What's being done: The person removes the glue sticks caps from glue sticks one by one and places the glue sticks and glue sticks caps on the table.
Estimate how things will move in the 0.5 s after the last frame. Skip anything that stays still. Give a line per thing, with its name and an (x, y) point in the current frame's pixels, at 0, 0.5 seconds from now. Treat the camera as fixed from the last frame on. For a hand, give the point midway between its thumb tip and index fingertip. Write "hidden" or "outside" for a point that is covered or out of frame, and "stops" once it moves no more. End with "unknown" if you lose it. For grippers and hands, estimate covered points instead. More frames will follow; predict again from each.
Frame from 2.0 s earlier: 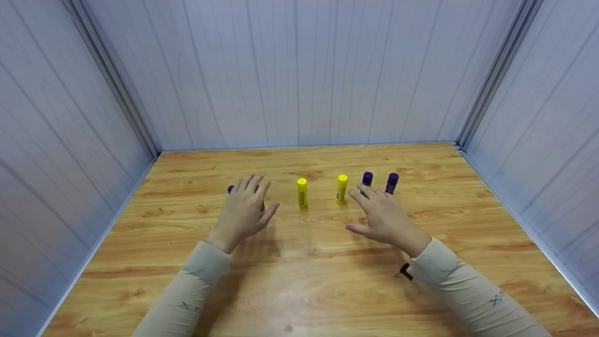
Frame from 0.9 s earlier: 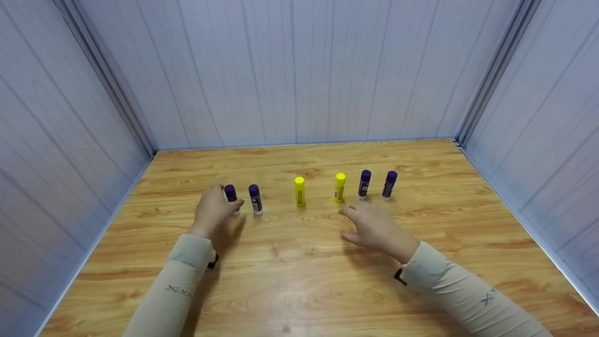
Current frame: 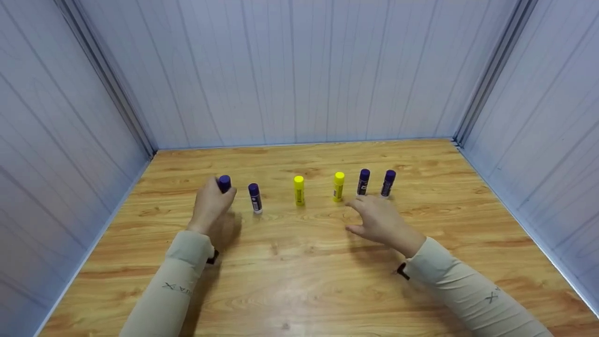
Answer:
purple glue stick: (226, 189) (246, 181)
purple glue stick cap: (224, 181) (249, 170)
left hand: (226, 186) (249, 177)
right hand: (341, 215) (345, 197)

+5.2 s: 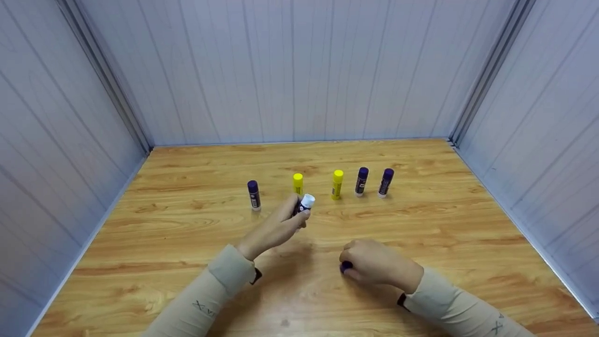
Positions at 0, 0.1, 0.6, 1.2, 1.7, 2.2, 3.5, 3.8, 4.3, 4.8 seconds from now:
purple glue stick: (304, 207) (306, 209) (310, 236) (309, 258) stops
purple glue stick: (255, 198) (255, 198) (255, 198) (255, 198) (255, 198) hidden (255, 198) (254, 198) (256, 189) (290, 198)
purple glue stick cap: (253, 185) (253, 185) (253, 185) (253, 185) (253, 185) hidden (252, 185) (252, 187) (258, 179) (299, 190)
left hand: (307, 210) (308, 212) (313, 237) (310, 259) (304, 259) (277, 196) (254, 192) (254, 192) (258, 189) (290, 197)
right hand: (343, 267) (343, 268) (342, 269) (343, 268) (343, 269) (345, 268) (345, 268) (345, 268) (340, 267) (333, 230)

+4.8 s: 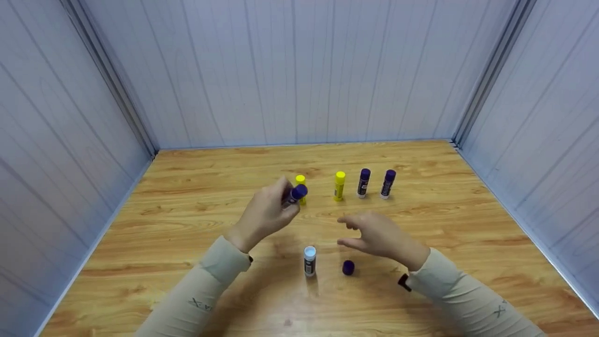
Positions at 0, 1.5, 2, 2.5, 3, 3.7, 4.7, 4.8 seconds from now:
purple glue stick: (292, 198) (323, 215) (324, 220) (310, 214) (292, 207) (298, 206) (309, 225) (309, 230)
purple glue stick cap: (300, 191) (334, 215) (332, 220) (343, 216) (345, 223) (343, 246) stops
left hand: (292, 198) (321, 211) (313, 215) (299, 216) (286, 211) (300, 209) (311, 228) (310, 233)
right hand: (335, 231) (327, 215) (324, 219) (337, 217) (340, 222) (341, 246) stops

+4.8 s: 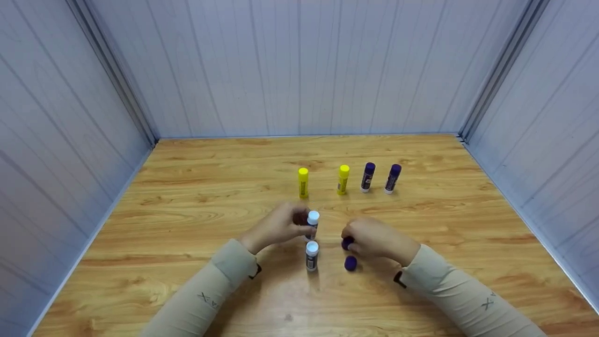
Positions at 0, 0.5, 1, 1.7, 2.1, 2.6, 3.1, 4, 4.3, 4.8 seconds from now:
yellow glue stick: (303, 185) (303, 185) (303, 185) (303, 185) (304, 184) (304, 185) (302, 176) (306, 183) (311, 187) (314, 193)
yellow glue stick cap: (303, 172) (303, 172) (303, 172) (303, 172) (303, 172) (304, 172) (302, 165) (314, 175) (319, 183) (324, 191)
left hand: (313, 227) (311, 234) (304, 233) (297, 185) (305, 183) (303, 182) (301, 174) (303, 186) (306, 192) (310, 196)

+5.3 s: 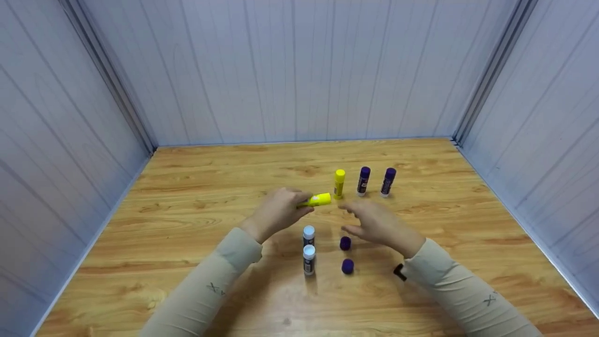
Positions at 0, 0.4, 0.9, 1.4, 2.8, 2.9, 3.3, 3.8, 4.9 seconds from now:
yellow glue stick: (314, 200) (321, 203) (324, 202) (325, 204) (305, 189) (304, 189) (307, 188) (310, 196) (307, 217)
yellow glue stick cap: (325, 198) (333, 203) (335, 202) (333, 205) (342, 224) (343, 225) stops
left hand: (311, 205) (316, 208) (319, 203) (316, 201) (312, 194) (311, 193) (309, 191) (313, 200) (307, 220)
right hand: (337, 217) (329, 205) (326, 203) (323, 204) (339, 222) (338, 224) (339, 227) stops

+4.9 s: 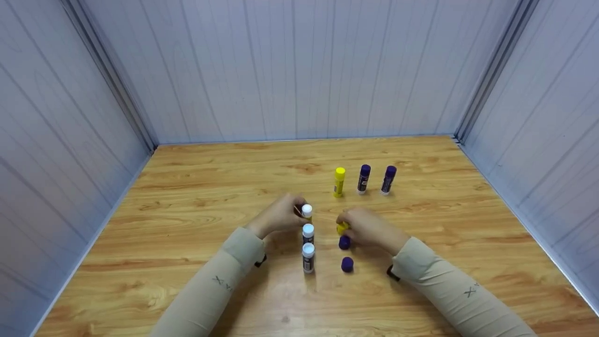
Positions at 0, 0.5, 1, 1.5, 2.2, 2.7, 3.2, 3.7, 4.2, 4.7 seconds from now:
purple glue stick: (388, 180) (388, 180) (388, 180) (388, 180) (388, 179) (388, 183) (391, 182) (391, 162) (358, 170) (338, 184)
left hand: (307, 218) (307, 221) (307, 220) (307, 219) (306, 219) (305, 219) (304, 218) (290, 194) (311, 180) (326, 188)
right hand: (337, 227) (338, 226) (343, 212) (376, 169) (384, 169) (385, 175) (387, 178) (387, 162) (360, 171) (340, 183)

